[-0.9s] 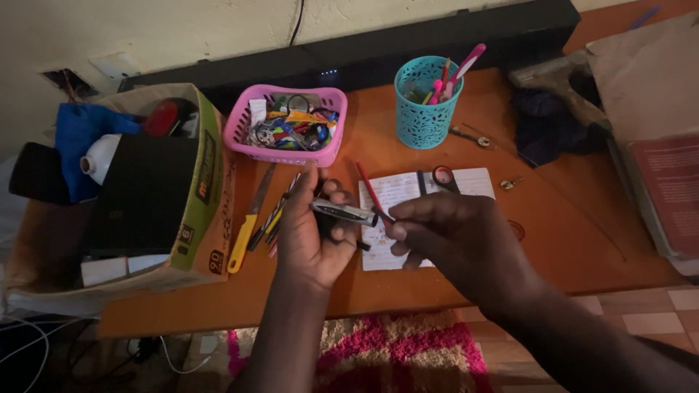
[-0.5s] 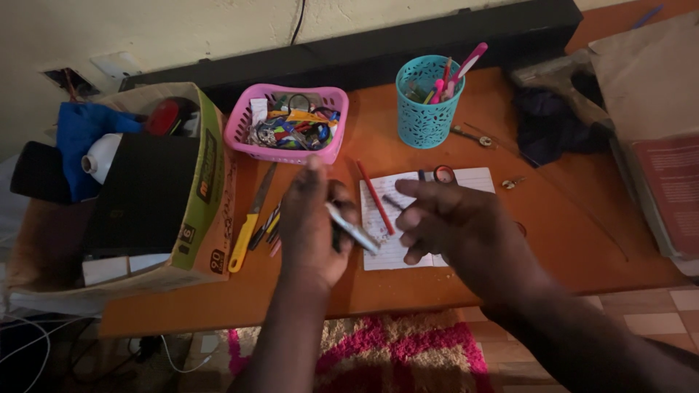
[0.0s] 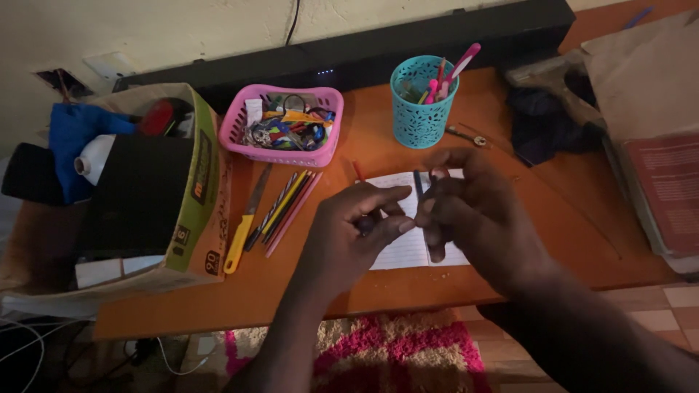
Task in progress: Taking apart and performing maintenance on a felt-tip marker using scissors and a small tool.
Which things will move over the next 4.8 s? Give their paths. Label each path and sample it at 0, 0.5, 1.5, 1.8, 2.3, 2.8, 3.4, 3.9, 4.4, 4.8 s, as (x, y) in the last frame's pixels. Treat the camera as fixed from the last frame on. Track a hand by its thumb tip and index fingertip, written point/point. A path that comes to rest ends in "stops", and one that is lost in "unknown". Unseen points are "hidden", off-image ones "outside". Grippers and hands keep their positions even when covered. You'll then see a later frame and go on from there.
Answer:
silver and black felt-tip marker: (368, 223) (371, 222) (371, 192) (334, 198) (311, 206) (320, 218) (312, 211) (345, 193) (448, 178) (446, 186)
thin dark marker nib: (392, 208) (394, 215) (392, 203) (392, 199) (380, 219) hidden hidden hidden hidden hidden
left hand: (410, 222)/(408, 191) (384, 215)/(384, 193) (396, 206)/(354, 139) (289, 172)/(336, 166) (272, 170)/(305, 193) (286, 185)/(316, 205) (264, 180)/(305, 199) (322, 182)/(343, 179) (437, 221)/(391, 145) (403, 245)/(400, 244)
right hand: (437, 204)/(431, 181) (414, 215)/(398, 200) (417, 202)/(417, 195) (406, 210)/(402, 202) (395, 231)/(391, 228) (386, 235)/(383, 230) (379, 241)/(373, 231) (385, 228)/(369, 225) (431, 201)/(434, 178) (432, 195)/(437, 194)

